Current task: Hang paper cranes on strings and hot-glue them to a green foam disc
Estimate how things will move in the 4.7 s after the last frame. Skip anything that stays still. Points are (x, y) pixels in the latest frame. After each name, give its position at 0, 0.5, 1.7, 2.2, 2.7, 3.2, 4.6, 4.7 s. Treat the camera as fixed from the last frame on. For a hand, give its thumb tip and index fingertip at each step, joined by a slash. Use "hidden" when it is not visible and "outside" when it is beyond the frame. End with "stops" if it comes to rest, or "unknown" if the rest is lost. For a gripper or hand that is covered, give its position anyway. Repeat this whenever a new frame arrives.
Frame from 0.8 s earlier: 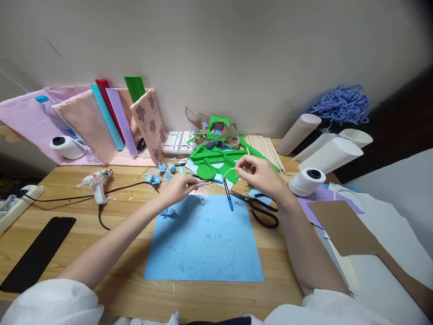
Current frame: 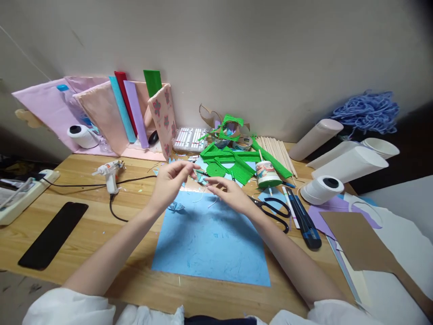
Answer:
blue paper crane: (177, 209) (177, 209) (190, 206) (195, 209) (195, 211) (195, 211) stops
thin white string: (201, 175) (187, 195) (203, 198) (209, 198) (210, 195) (211, 195) hidden hidden
left hand: (193, 162)/(198, 166) (167, 199)/(173, 196) (183, 198)/(181, 201) (187, 201)/(185, 204) (188, 203)/(187, 206) (188, 203)/(186, 206) stops
right hand: (210, 189)/(204, 186) (202, 190)/(196, 190) (205, 210)/(204, 211) (207, 213)/(205, 214) (206, 216)/(208, 220) (206, 217)/(207, 219) (196, 179)/(195, 182) (196, 179)/(196, 183)

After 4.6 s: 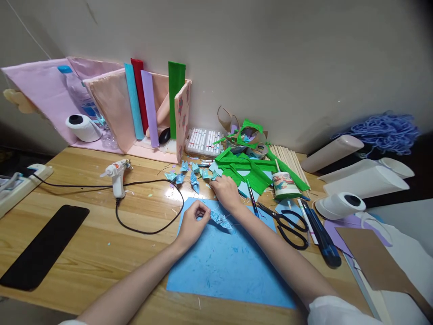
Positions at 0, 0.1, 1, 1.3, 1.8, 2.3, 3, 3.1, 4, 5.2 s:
blue paper crane: (219, 219) (219, 219) (219, 217) (218, 218) (219, 221) (220, 221) (219, 222) (219, 221) (217, 221) (196, 187)
thin white string: hidden hidden (231, 208) (231, 210) (231, 209) (231, 208) (228, 198) (228, 198) hidden (221, 206)
left hand: (211, 209)/(208, 214) (211, 209)/(208, 214) (212, 210)/(210, 213) (213, 211)/(211, 214) (214, 214)/(213, 216) (215, 215)/(214, 216) (214, 216)/(213, 216) (214, 215)/(213, 216) (214, 215)/(213, 216) (176, 188)/(177, 189)
right hand: (213, 185)/(211, 188) (213, 185)/(212, 189) (230, 227)/(226, 223) (228, 227)/(224, 223) (227, 229)/(223, 223) (230, 229)/(228, 226) (223, 222)/(226, 223) (223, 220)/(226, 223) (220, 223)/(225, 225) (205, 188)/(204, 190)

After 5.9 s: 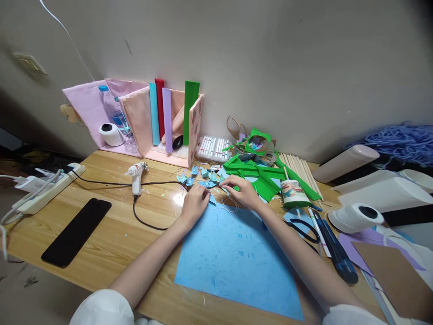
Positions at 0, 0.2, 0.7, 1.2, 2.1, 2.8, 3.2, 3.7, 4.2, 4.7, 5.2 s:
white hot glue gun: (137, 175) (137, 175) (137, 175) (137, 175) (137, 175) (137, 175) (137, 175) (137, 175) (136, 177) (146, 183) (230, 210)
left hand: (208, 194)/(209, 196) (211, 195)/(209, 194) (208, 191)/(208, 193) (208, 187)/(208, 190) (194, 176)/(201, 187) (204, 190)/(206, 188) (197, 192)/(201, 191) (160, 188)/(165, 193) (126, 199)/(120, 190) (92, 188)/(101, 185) (184, 185)/(183, 193)
right hand: (223, 187)/(220, 188) (223, 187)/(225, 187) (222, 185)/(222, 188) (219, 188)/(216, 190) (207, 194)/(208, 193) (207, 188)/(205, 189) (199, 191)/(199, 193) (184, 188)/(184, 191) (123, 188)/(128, 184) (141, 185)/(134, 189) (223, 215)/(215, 225)

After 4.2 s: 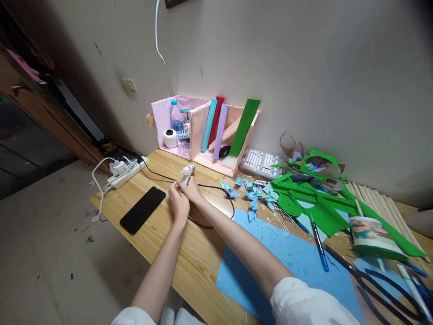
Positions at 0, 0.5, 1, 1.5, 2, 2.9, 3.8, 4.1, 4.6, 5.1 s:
white hot glue gun: (187, 174) (205, 181) (287, 228) (279, 240) (276, 239) (276, 240) (201, 173) (193, 172) stops
blue paper crane: (233, 193) (233, 193) (236, 191) (237, 204) (239, 209) (239, 209) (163, 180) (192, 193) (272, 245) (281, 251)
left hand: (179, 190)/(177, 182) (167, 176)/(172, 175) (231, 190)/(229, 198) (228, 202)/(223, 208) (232, 206)/(226, 212) (232, 206)/(227, 212) (152, 183)/(151, 194) (179, 193)/(176, 206) (264, 235)/(255, 244) (272, 217)/(261, 228)
right hand: (178, 181)/(181, 178) (203, 182)/(196, 184) (280, 231)/(266, 238) (272, 247)/(261, 249) (270, 246)/(261, 253) (270, 246)/(263, 255) (191, 178)/(194, 175) (184, 187)/(190, 179) (298, 224)/(294, 225) (300, 215)/(297, 217)

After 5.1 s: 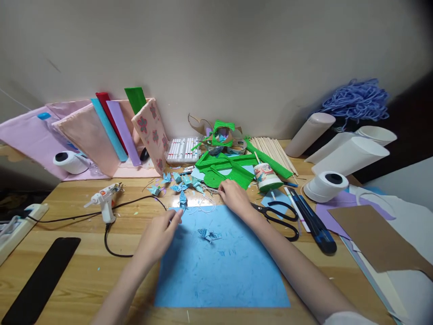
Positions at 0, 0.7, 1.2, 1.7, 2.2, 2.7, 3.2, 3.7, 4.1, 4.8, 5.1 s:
thin white string: (215, 192) (223, 188) (223, 184) (222, 188) (223, 190) (225, 190) (226, 189) (227, 187) (229, 186) (239, 176) (229, 184)
left hand: (184, 213)/(182, 226) (225, 182)/(224, 186) (219, 180)/(218, 185) (226, 184)/(220, 185) (223, 192)/(222, 183) (226, 183)/(224, 178) (231, 184)/(223, 174) (231, 184)/(221, 172) (222, 185)/(219, 177) (236, 184)/(236, 175) (216, 188)/(216, 189)
right hand: (220, 190)/(219, 193) (232, 180)/(228, 181) (233, 182)/(228, 181) (224, 185)/(226, 180) (227, 185)/(232, 181) (230, 192)/(233, 186) (228, 190)/(233, 183) (231, 185)/(237, 179) (236, 180)/(246, 175) (244, 173)/(246, 169) (245, 178)/(243, 173)

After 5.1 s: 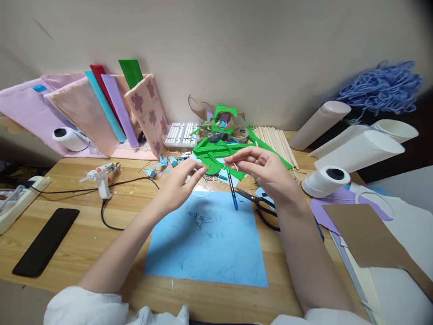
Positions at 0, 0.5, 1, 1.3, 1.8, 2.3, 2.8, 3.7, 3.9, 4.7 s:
blue paper crane: (200, 218) (194, 212) (187, 200) (188, 200) (189, 199) (190, 201) (191, 202) (191, 206) (191, 206) (195, 209)
thin white string: (219, 170) (217, 186) (195, 199) (198, 197) (199, 193) (194, 196) (202, 191) (196, 201) (196, 202) (202, 196)
left hand: (206, 173)/(207, 175) (192, 205)/(188, 214) (183, 198)/(180, 208) (183, 197)/(180, 208) (183, 198)/(182, 209) (186, 200)/(183, 212) (186, 201)/(183, 212) (188, 202)/(185, 214) (189, 202)/(186, 214) (190, 204)/(188, 216)
right hand: (236, 164)/(235, 159) (224, 181)/(221, 179) (198, 199)/(197, 202) (203, 196)/(198, 195) (204, 198)/(201, 193) (200, 198)/(190, 196) (215, 188)/(211, 190) (199, 201)/(197, 198) (200, 202)/(196, 199) (201, 180)/(200, 181)

